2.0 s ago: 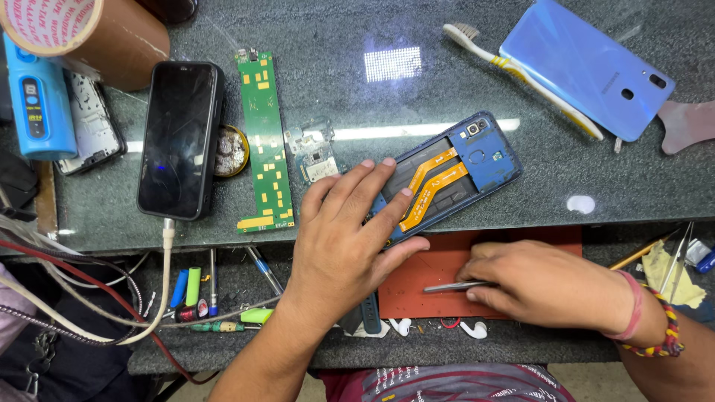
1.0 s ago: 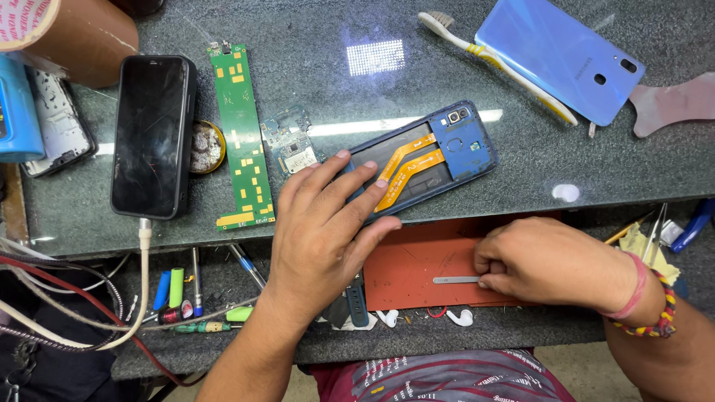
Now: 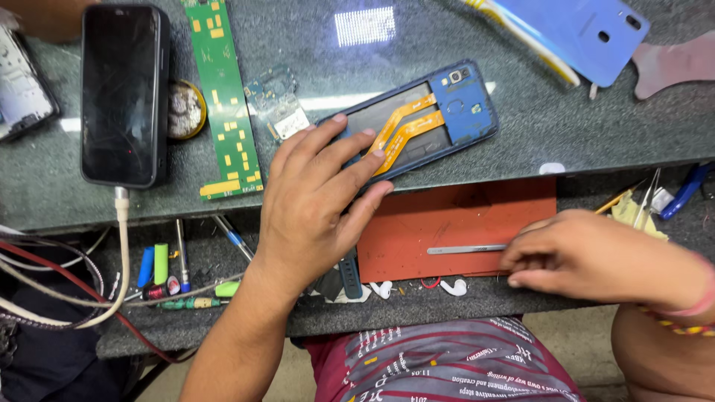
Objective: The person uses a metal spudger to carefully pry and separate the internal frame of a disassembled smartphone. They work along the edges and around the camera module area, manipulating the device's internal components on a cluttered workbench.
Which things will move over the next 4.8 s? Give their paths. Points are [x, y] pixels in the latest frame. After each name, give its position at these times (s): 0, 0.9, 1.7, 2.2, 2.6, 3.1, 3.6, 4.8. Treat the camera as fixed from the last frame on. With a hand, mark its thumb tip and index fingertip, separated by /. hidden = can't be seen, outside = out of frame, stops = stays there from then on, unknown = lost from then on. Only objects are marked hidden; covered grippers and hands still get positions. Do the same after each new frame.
opened blue smartphone with orange flex cables: [407, 132] [409, 134] [392, 134] [393, 121] [394, 117] [390, 117] [393, 120] [388, 123]
metal tweezers (prying tool): [480, 249] [581, 279] [511, 134] [561, 190] [554, 213] [510, 222] [520, 223] [519, 224]
left hand: [385, 189]/[380, 153] [383, 206]/[378, 160] [425, 244]/[427, 196] [444, 209]/[437, 160] stops
right hand: [518, 286]/[509, 267] [517, 308]/[527, 292] [458, 139]/[468, 111] [503, 193]/[522, 185] [494, 212]/[520, 207] [475, 221]/[486, 218] [486, 227]/[498, 213] [480, 222]/[494, 215]

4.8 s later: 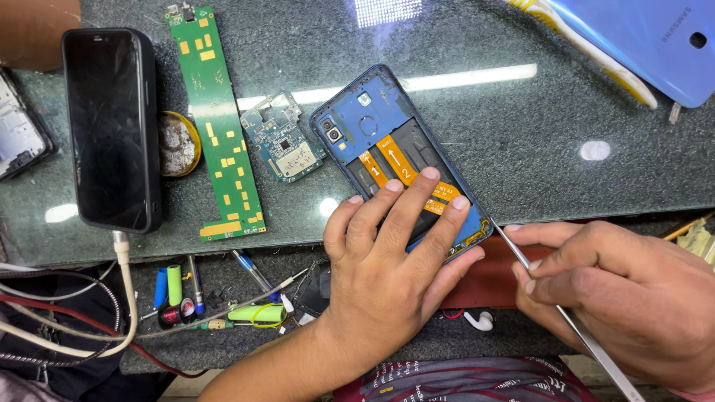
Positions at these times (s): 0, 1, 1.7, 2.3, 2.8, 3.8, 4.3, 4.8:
opened blue smartphone with orange flex cables: [401, 166] [399, 167] [393, 170] [407, 180] [420, 190] [425, 193] stops
metal tweezers (prying tool): [562, 310] [542, 294] [541, 282] [566, 265] [557, 274] [563, 257] [546, 257] [582, 256]
left hand: [474, 257]/[460, 204] [471, 257]/[460, 204] [470, 254]/[459, 199] [470, 269]/[466, 219] [477, 283]/[478, 236] [460, 280]/[479, 247] [460, 281]/[477, 246] [460, 286]/[480, 250]
right hand: [510, 276]/[528, 274] [501, 267]/[511, 263] [493, 256]/[511, 252] [504, 230]/[545, 235] [499, 237]/[533, 246] [498, 215]/[540, 229] [490, 214]/[530, 225] [504, 212]/[542, 223]

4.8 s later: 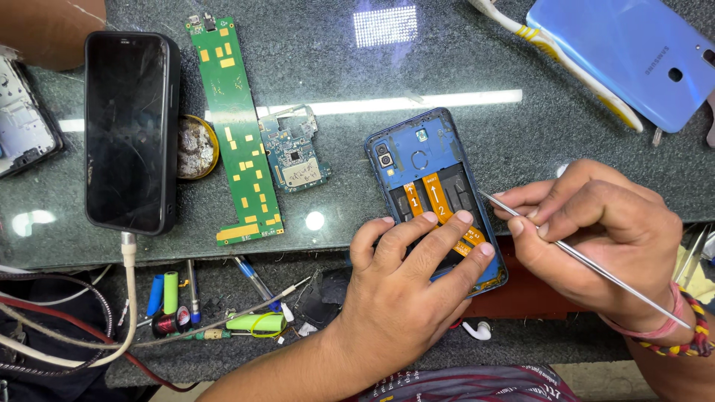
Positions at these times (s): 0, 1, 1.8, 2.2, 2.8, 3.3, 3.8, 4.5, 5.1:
opened blue smartphone with orange flex cables: [437, 205] [437, 205] [434, 208] [423, 200] [379, 200] [380, 198] [389, 202] [395, 209] [396, 210]
metal tweezers (prying tool): [583, 259] [568, 256] [532, 187] [526, 165] [554, 145] [537, 172] [535, 171] [531, 171] [547, 161]
left hand: [468, 291]/[489, 255] [469, 293]/[489, 256] [467, 294]/[484, 257] [452, 285]/[472, 251] [437, 283]/[412, 227] [415, 270]/[414, 193] [416, 275]/[420, 203] [414, 280]/[429, 214] [417, 280]/[432, 215]
right hand: [511, 220]/[546, 230] [502, 219]/[531, 226] [465, 158]/[491, 160] [463, 146]/[488, 143] [471, 154]/[494, 141] [464, 153]/[482, 148] [459, 157]/[481, 151] [455, 158]/[475, 153] [455, 153]/[478, 149]

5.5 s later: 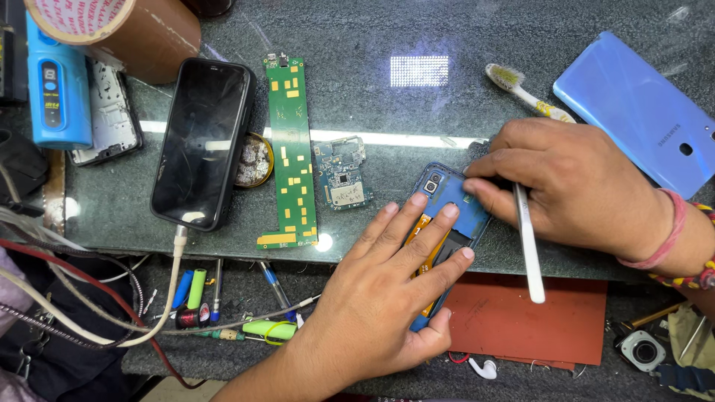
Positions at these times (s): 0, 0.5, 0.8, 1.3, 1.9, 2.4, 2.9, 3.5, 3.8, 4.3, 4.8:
metal tweezers (prying tool): [523, 212] [515, 216] [567, 202] [583, 208] [568, 205] [564, 202] [565, 204] [561, 203] [555, 196] [563, 198] [576, 195]
right hand: [474, 193]/[474, 174] [474, 193]/[480, 177] [504, 154]/[517, 148] [494, 200]/[509, 194] [491, 200]/[501, 191] [490, 199]/[499, 190] [489, 202]/[499, 193] [486, 198]/[492, 187] [484, 194]/[492, 182] [485, 194]/[492, 184] [490, 178]/[486, 167]

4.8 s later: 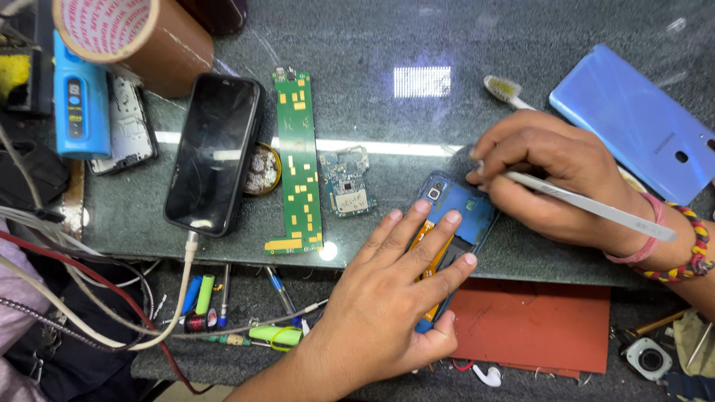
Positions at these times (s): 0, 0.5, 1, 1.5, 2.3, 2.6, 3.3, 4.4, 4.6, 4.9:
opened blue smartphone with orange flex cables: [435, 251] [440, 250] [445, 247] [446, 251] [449, 255] [450, 248] [452, 247] [461, 248] [452, 243] [452, 247]
metal tweezers (prying tool): [573, 198] [504, 214] [513, 208] [526, 209] [586, 188] [540, 200] [535, 183] [552, 187] [545, 206] [522, 228]
left hand: [447, 320]/[466, 261] [451, 317]/[470, 260] [451, 318]/[474, 261] [456, 318]/[481, 261] [464, 324]/[483, 263] [473, 315]/[472, 262] [480, 314]/[476, 271] [451, 272]/[441, 265] [439, 262]/[421, 262] [458, 315]/[431, 260]
right hand: [489, 182]/[485, 171] [470, 194]/[471, 178] [476, 182]/[486, 170] [482, 189]/[482, 177] [530, 156]/[538, 156] [495, 197]/[492, 177] [492, 182]/[512, 173] [508, 179]/[517, 169] [491, 230]/[490, 176] [495, 269]/[475, 200]

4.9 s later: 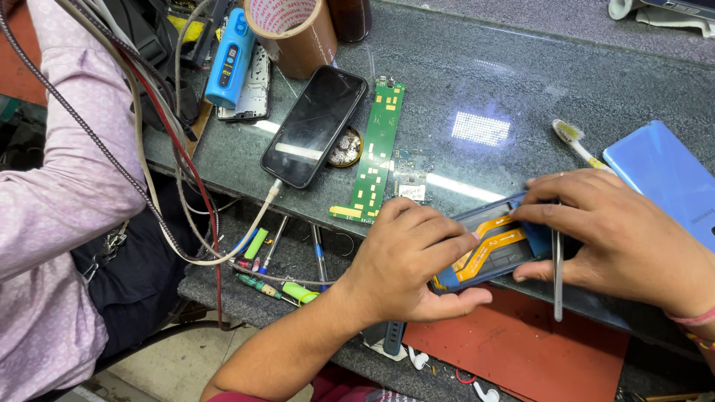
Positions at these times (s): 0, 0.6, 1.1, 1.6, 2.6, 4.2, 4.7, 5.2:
opened blue smartphone with orange flex cables: [489, 243] [499, 213] [524, 226] [520, 222] stops
metal tweezers (prying tool): [556, 246] [649, 234] [613, 216] [556, 191] [563, 189] [551, 197] [566, 193] [570, 190]
left hand: [482, 297]/[470, 243] [457, 238]/[447, 214] [471, 247]/[466, 230] [473, 245]/[466, 209] stops
right hand: [523, 277]/[519, 213] [584, 202]/[563, 193] [543, 209]/[547, 198] [494, 187]/[502, 180] [499, 182]/[508, 181] [494, 184]/[507, 180] [499, 183]/[512, 181] [500, 184]/[511, 181]

